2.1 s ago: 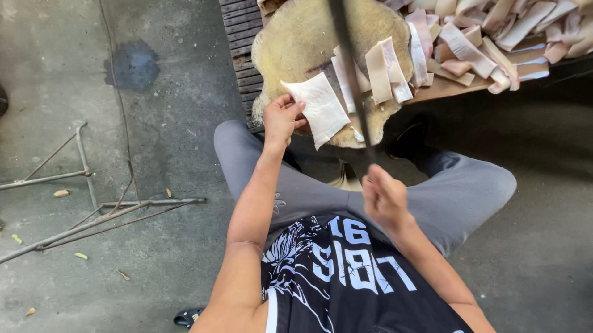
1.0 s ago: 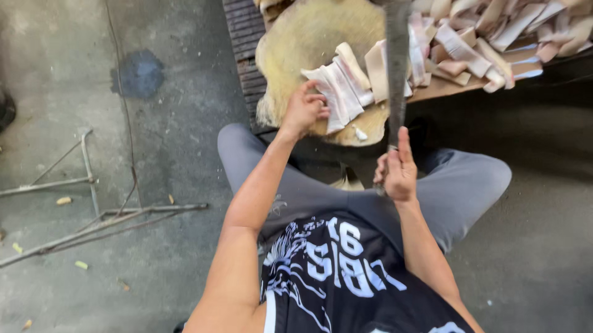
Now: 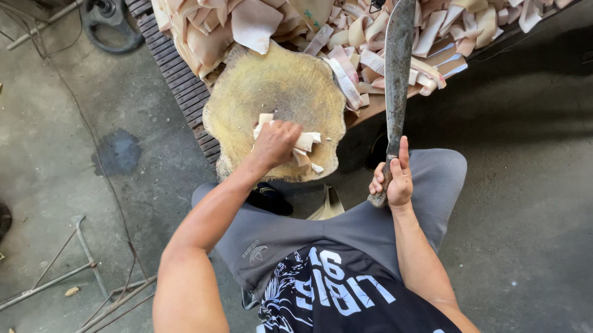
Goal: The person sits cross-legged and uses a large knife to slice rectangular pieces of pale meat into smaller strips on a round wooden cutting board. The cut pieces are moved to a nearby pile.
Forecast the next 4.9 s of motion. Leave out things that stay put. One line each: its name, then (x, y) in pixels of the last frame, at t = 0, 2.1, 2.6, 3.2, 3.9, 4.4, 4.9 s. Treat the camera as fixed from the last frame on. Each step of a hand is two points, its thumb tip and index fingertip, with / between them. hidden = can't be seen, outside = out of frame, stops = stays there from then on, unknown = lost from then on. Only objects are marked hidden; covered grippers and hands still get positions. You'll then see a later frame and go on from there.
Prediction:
large machete knife: (396, 100) (330, 117) (341, 118) (357, 146) (340, 115) (301, 121) (278, 123)
long pale pork skin slab: hidden outside (293, 22) (282, 77) (283, 129) (280, 130) (283, 135)
right hand: (395, 160)/(405, 138) (348, 162)/(344, 154) (354, 164)/(347, 145) (376, 194)/(368, 170) (392, 199)/(393, 169) (350, 171)/(341, 150) (341, 191)/(330, 167)

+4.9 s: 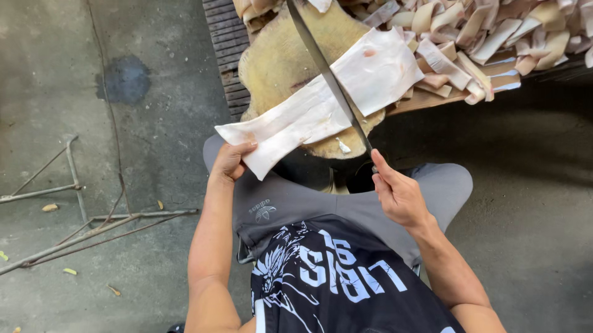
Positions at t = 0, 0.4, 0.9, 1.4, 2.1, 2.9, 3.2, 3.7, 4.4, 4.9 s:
large machete knife: (335, 88) (336, 103) (396, 107) (337, 91) (355, 84) (311, 103) (368, 83) (322, 90) (334, 79) (323, 95)
long pale pork skin slab: (320, 106) (296, 122) (289, 122) (284, 124) (272, 126) (296, 133) (286, 121) (298, 107) (290, 102) (300, 104)
left hand: (253, 144)/(253, 130) (256, 144)/(255, 129) (259, 140)/(257, 124) (260, 138)/(258, 124) (261, 144)/(254, 131) (297, 164)/(286, 154) (271, 136)/(265, 126) (279, 111)/(276, 99) (272, 108)/(271, 95) (284, 106)/(280, 93)
right hand: (376, 177)/(377, 149) (368, 171)/(367, 151) (392, 190)/(406, 170) (370, 168)/(368, 145) (371, 156)/(373, 134) (337, 173)/(338, 150) (373, 156)/(382, 132) (349, 159)/(349, 135) (366, 155)/(365, 133) (351, 163)/(351, 141)

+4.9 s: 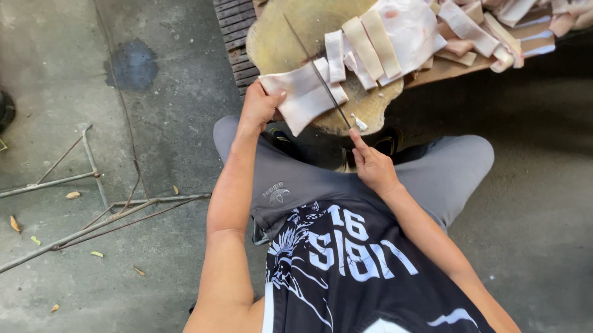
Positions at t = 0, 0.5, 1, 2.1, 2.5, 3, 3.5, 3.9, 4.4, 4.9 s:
large machete knife: (324, 83) (372, 88) (368, 92) (327, 92) (352, 76) (315, 100) (332, 88) (325, 106) (467, 95) (451, 92)
long pale pork skin slab: (302, 94) (311, 95) (301, 94) (309, 97) (305, 90) (300, 96) (303, 92) (304, 96) (353, 98) (337, 96)
left hand: (286, 97)/(282, 84) (290, 92)/(291, 79) (290, 109)/(280, 101) (297, 95)/(292, 90) (289, 99)/(291, 99) (287, 104)/(289, 104) (285, 108)/(288, 109) (294, 103)/(293, 89) (364, 109)/(409, 63) (315, 107)/(338, 87)
right hand: (356, 153)/(355, 131) (392, 138)/(393, 112) (378, 161)/(388, 129) (354, 156)/(354, 133) (369, 148)/(372, 119) (343, 162)/(341, 140) (357, 170)/(358, 149) (360, 166)/(359, 141) (444, 160)/(462, 137) (438, 153)/(453, 129)

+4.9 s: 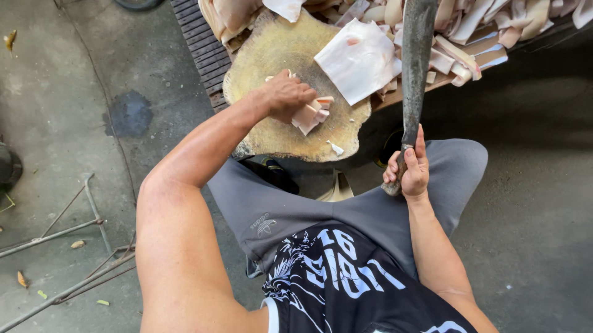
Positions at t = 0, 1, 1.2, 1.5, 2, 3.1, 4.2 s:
large machete knife: (413, 93) (444, 85) (457, 84) (438, 90) (442, 85) (329, 93) (305, 98)
square pork skin piece with red spot: (357, 60) (357, 60) (357, 60) (357, 60) (357, 60) (299, 123) (288, 118)
small pork skin scrap: hidden (323, 103) (323, 103) (323, 103) (375, 37) hidden hidden
left hand: (289, 122)/(308, 101) outside (385, 14)/outside (308, 104)/(303, 75) (362, 78)/(363, 70) (264, 117)/(265, 110) (257, 115)/(256, 103)
right hand: (410, 152)/(422, 127) (433, 142)/(442, 120) (440, 140)/(451, 119) (433, 139)/(442, 116) (433, 138)/(443, 117) (364, 170)/(367, 143) (345, 156)/(340, 133)

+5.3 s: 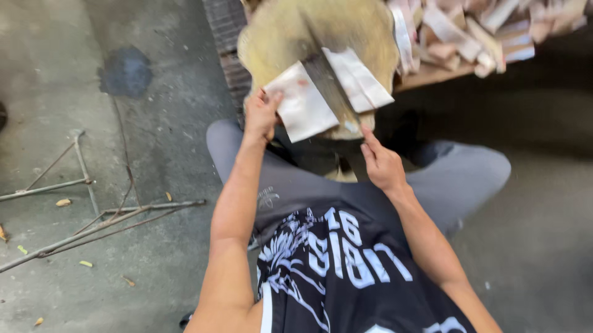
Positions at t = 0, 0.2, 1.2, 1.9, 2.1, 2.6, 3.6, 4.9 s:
large machete knife: (335, 83) (377, 77) (510, 98) (488, 96) (485, 96) (477, 94) (341, 90) (369, 83)
square pork skin piece with red spot: (301, 102) (304, 90) (335, 101) (335, 101) (335, 101) (335, 101) (327, 103) (325, 93)
pale pork skin strip: (352, 81) (397, 66) (419, 43) (419, 43) (419, 57) (401, 70) hidden hidden
pale pork skin strip: hidden hidden (365, 63) (365, 63) (365, 63) (367, 93) hidden hidden
left hand: (282, 95)/(281, 85) (282, 93)/(280, 90) (409, 83)/(416, 72) (396, 113)/(396, 99) (404, 104)/(405, 92) (349, 76)/(378, 65) (302, 109)/(288, 106) (242, 139)/(235, 132)
right hand: (364, 145)/(364, 124) (380, 135)/(387, 109) (476, 151)/(509, 131) (454, 157)/(479, 137) (453, 157)/(476, 137) (451, 155)/(473, 133) (361, 168)/(364, 144) (381, 163)/(386, 136)

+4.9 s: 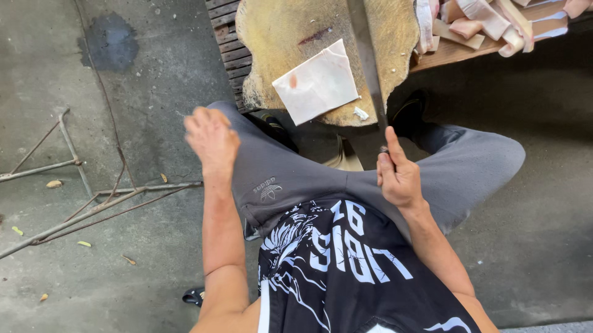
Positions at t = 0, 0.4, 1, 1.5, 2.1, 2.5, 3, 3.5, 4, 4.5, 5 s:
large machete knife: (371, 69) (361, 63) (401, 80) (385, 78) (351, 58) (341, 70) (367, 73) (383, 67) (333, 65) (313, 81) (354, 62)
square pork skin piece with red spot: (317, 82) (317, 82) (317, 82) (317, 82) (322, 83) (321, 76) (318, 86) (315, 85) (311, 82) (319, 78) (326, 69)
left hand: (232, 131)/(224, 124) (297, 86)/(293, 77) (298, 80)/(303, 86) (244, 195)/(252, 197) (291, 93)/(278, 71) (289, 88)/(280, 81) (289, 86)/(286, 82) (293, 79)/(291, 76) (292, 77)/(290, 72) (266, 96)/(260, 88) (328, 70)/(303, 54)
right hand: (381, 158)/(388, 129) (375, 151)/(382, 125) (398, 150)/(410, 124) (383, 157)/(394, 130) (378, 159)/(382, 128) (365, 148)/(367, 122) (377, 167)/(387, 148) (388, 159)/(402, 133) (362, 145)/(361, 118) (353, 151)/(347, 129) (373, 148)/(376, 120)

